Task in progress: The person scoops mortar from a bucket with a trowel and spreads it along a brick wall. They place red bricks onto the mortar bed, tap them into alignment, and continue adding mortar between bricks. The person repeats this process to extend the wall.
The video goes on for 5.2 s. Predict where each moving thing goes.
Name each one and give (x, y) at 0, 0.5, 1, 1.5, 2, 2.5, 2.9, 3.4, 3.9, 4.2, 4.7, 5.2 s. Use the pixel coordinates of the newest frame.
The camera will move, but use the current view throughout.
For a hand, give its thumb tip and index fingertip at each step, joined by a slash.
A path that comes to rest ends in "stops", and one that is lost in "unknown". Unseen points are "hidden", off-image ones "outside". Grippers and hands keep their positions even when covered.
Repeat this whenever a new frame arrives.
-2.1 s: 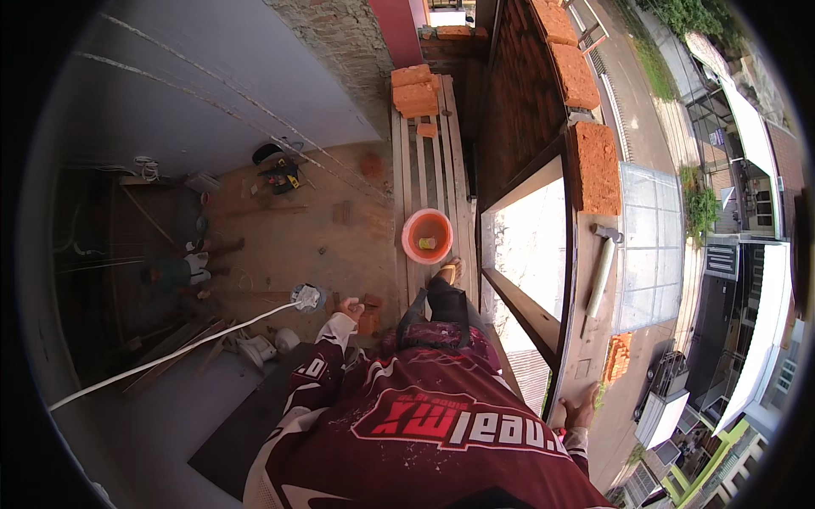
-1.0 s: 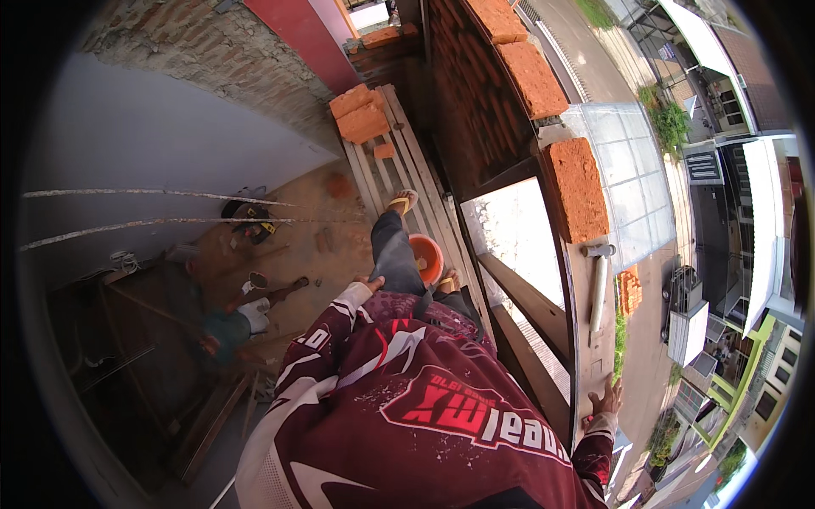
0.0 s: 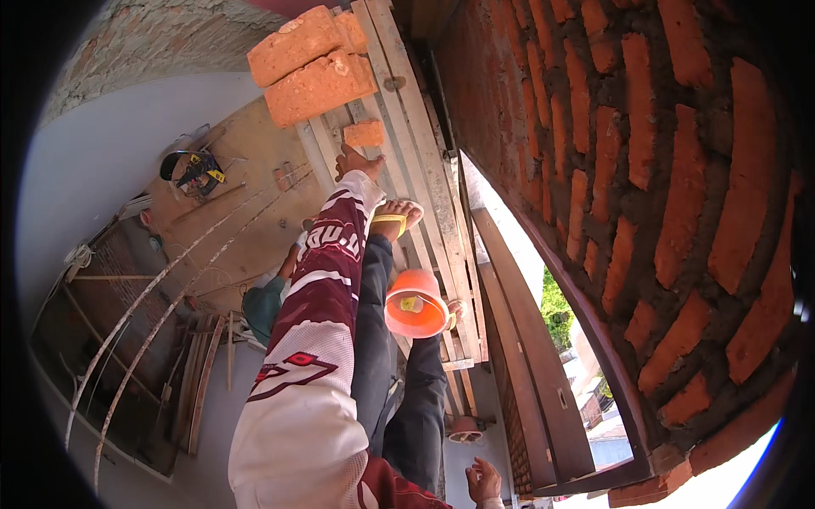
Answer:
small red half brick: (364, 134) (374, 154) (479, 446) (484, 477) (409, 443) (402, 446) (397, 449) (389, 442) (406, 466) (413, 469) (469, 483) outside
left hand: (382, 160)/(344, 148) (395, 164)/(360, 156) (452, 445)/(497, 396) (485, 500)/(534, 496) (582, 463)/(602, 455) (582, 465)/(601, 448) (592, 446)/(612, 432) (589, 453)/(615, 437) (595, 445)/(623, 426) (591, 444)/(625, 424) (592, 480)/(606, 482) (518, 508)/(521, 503)
right hand: (468, 468)/(477, 457) (458, 452)/(468, 440) (486, 444)/(475, 422) (477, 470)/(474, 453) (407, 436)/(399, 428) (401, 442)/(390, 434) (393, 447)/(383, 437) (386, 440)/(376, 431) (403, 463)/(394, 460) (412, 464)/(404, 461) (464, 480)/(459, 477) outside/(511, 505)

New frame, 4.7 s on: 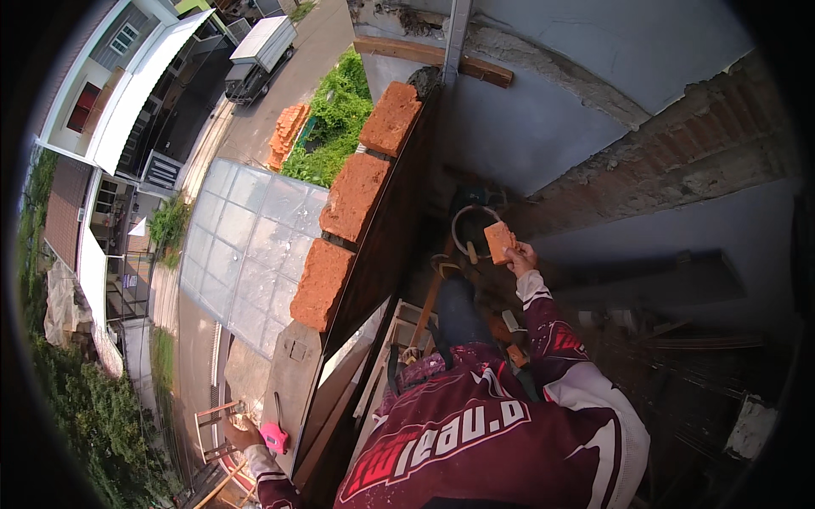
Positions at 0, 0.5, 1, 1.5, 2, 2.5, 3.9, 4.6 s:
small red half brick: (499, 242) (425, 154) (383, 78) (421, 83) (422, 82) (423, 83) (425, 85) (420, 76)
left hand: (242, 417)/(221, 410) (407, 144)/(401, 144) (362, 72)/(362, 83) (400, 73)/(393, 89) (421, 78)/(405, 85) (423, 82)/(402, 88) (427, 82)/(401, 91) (444, 228)/(438, 214)
right hand: (503, 249)/(512, 244) (441, 146)/(433, 140) (502, 229)/(502, 231) (544, 308)/(548, 309) (535, 294)/(538, 292) (536, 293)/(539, 292) (527, 279)/(531, 276) (492, 287)/(503, 293)

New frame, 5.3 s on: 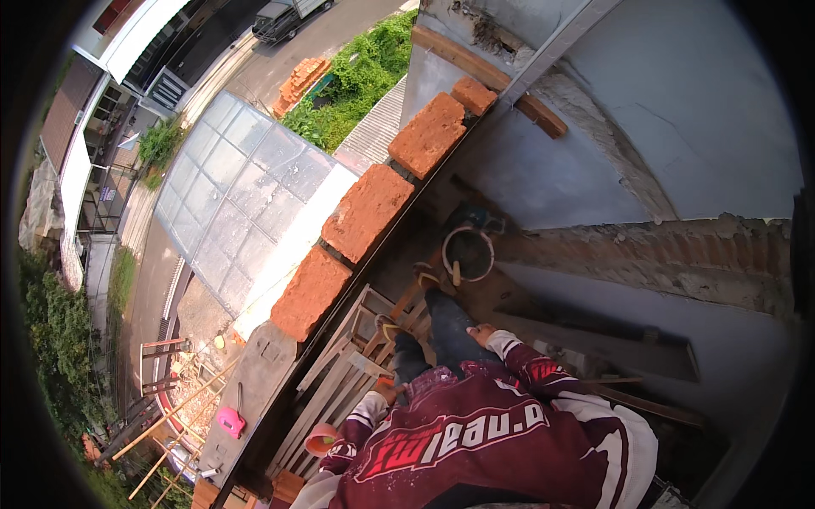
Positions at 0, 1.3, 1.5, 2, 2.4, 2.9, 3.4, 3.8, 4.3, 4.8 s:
small red half brick: (474, 94) (474, 94) (474, 94) (474, 94) (474, 94) (474, 94) (474, 94) (455, 88) (461, 93) (467, 98)
left hand: (406, 385)/(393, 390) (416, 394)/(406, 382) (416, 393)/(404, 383) (410, 392)/(396, 384) (420, 388)/(406, 383) (420, 390)/(407, 385) (418, 385)/(404, 380) (422, 382)/(409, 379) (421, 391)/(411, 385) (411, 383)/(400, 380)
right hand: (466, 328)/(477, 325) (478, 326)/(484, 322) (467, 314)/(473, 312) (468, 188)/(471, 184) (475, 116)/(478, 114) (475, 119)/(476, 115) (477, 116)/(482, 110) (462, 92)/(462, 90) (457, 94)/(457, 87) (454, 293)/(456, 290)

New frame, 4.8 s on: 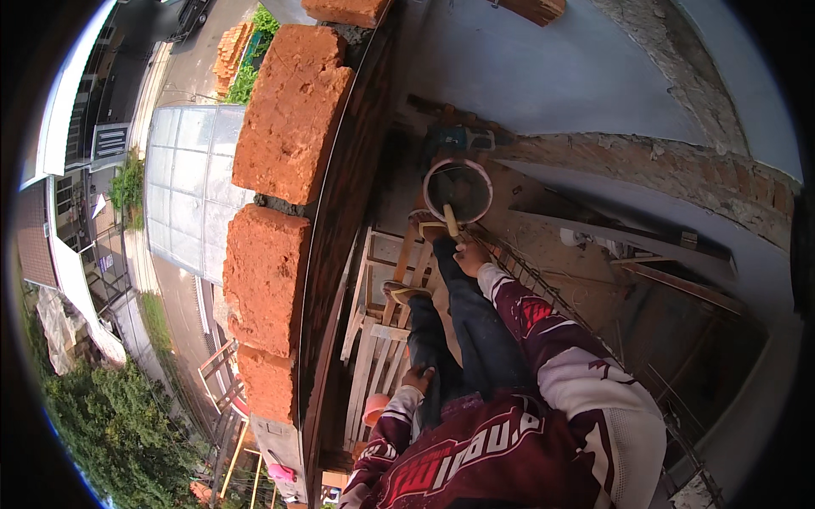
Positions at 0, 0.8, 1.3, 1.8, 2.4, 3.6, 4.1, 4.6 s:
pink mortar bucket: (457, 192) (457, 192) (465, 185) (415, 271) (375, 419) (407, 491) (457, 458) (520, 405)
wooden-handled trowel: (450, 215) (464, 205) (490, 210) (453, 259) (387, 355) (402, 428) (405, 462) outside
mortar-covered brick chunk: hidden (464, 184) (461, 189) (413, 272) (386, 399) (412, 434) (414, 465) hidden
left hand: (435, 370)/(424, 364) (436, 253)/(427, 250) (450, 211)/(447, 211) (407, 298)/(405, 297) (397, 406)/(391, 401) (415, 462)/(416, 460) (477, 427)/(477, 425) (539, 382)/(539, 373)
right hand: (454, 255)/(456, 248) (466, 229)/(475, 225) (494, 238)/(504, 235) (481, 285)/(485, 270) (426, 345)/(424, 326) (400, 429)/(394, 416) (394, 465)/(391, 456) outside

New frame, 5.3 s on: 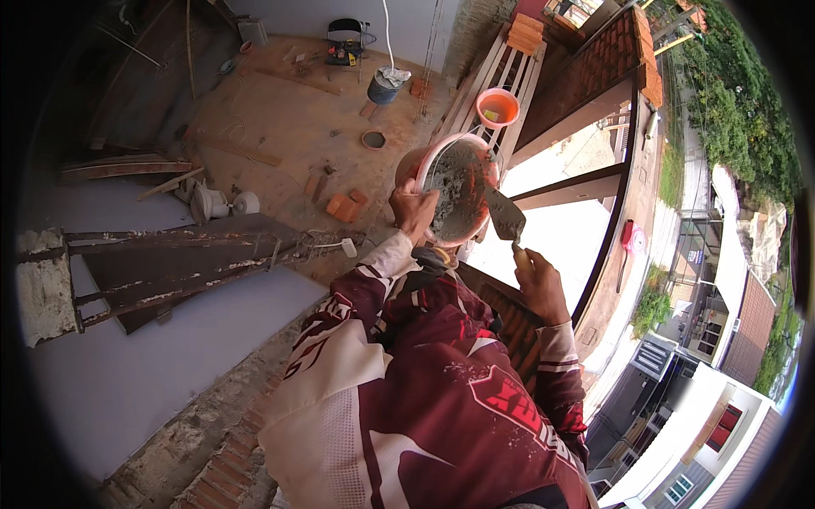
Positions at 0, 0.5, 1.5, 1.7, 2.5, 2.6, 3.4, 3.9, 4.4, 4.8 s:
pink mortar bucket: (448, 190) (531, 228) (565, 263) (561, 260) (567, 271) (568, 270) (555, 272) (565, 290) stops
wooden-handled trowel: (507, 219) (553, 238) (559, 261) (590, 278) (577, 288) (543, 291) (525, 297) (561, 316) (558, 307) (527, 302)
left hand: (431, 190)/(425, 192) (501, 209)/(503, 207) (555, 232)/(573, 219) (560, 237)/(571, 231) (564, 242)/(586, 232) (564, 242)/(586, 234) (558, 240)/(576, 234) (569, 259)/(588, 254) (564, 264)/(569, 263) (566, 264)/(564, 262)
right hand: (523, 268)/(520, 254) (553, 277)/(559, 265) (562, 296)/(568, 294) (569, 298)/(572, 299) (550, 311)/(554, 312) (532, 307)/(531, 308) (517, 312)/(511, 312) (535, 334)/(532, 337) (541, 345)/(547, 341) (525, 327)/(519, 322)

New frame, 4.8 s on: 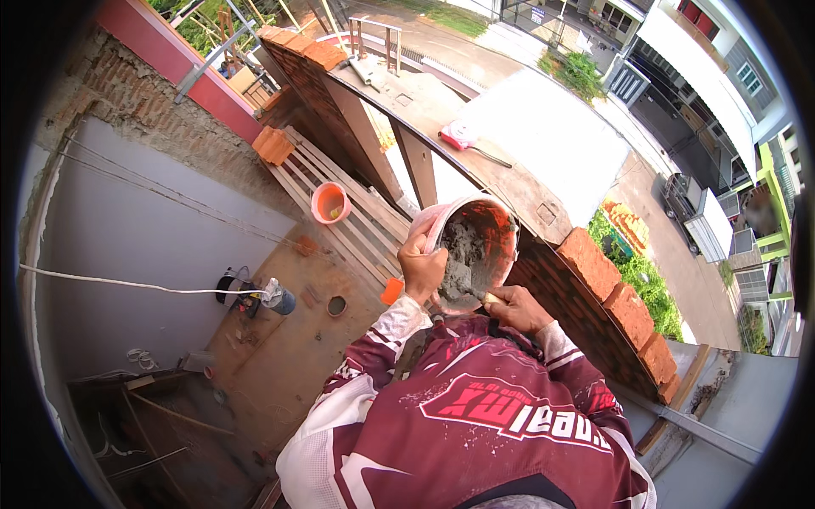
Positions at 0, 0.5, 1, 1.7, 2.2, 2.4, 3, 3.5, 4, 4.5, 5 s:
pink mortar bucket: (466, 253) (460, 246) (467, 249) (474, 259) (478, 261) (480, 263) (439, 263) (429, 260) (434, 247) (438, 241) (438, 240)
wooden-handled trowel: (471, 291) (490, 263) (485, 256) (494, 296) (511, 275) (482, 296) (573, 288) (636, 313) (641, 319) (618, 309) (623, 303)
left hand: (442, 248)/(440, 249) (435, 246)/(437, 237) (435, 246)/(438, 237) (440, 254)/(439, 226) (458, 257)/(455, 259) (455, 257)/(456, 247) (404, 267)/(404, 253) (399, 259)/(398, 256) (401, 246)/(402, 242) (407, 236)/(407, 230) (405, 238)/(407, 231)
right hand: (492, 303)/(489, 302) (511, 283)/(522, 286) (518, 285)/(516, 274) (511, 311)/(512, 309) (533, 297)/(539, 302) (501, 306)/(506, 310) (593, 321)/(593, 319) (637, 335)/(641, 341) (625, 346)/(627, 355) (591, 322)/(603, 330) (594, 321)/(606, 327)

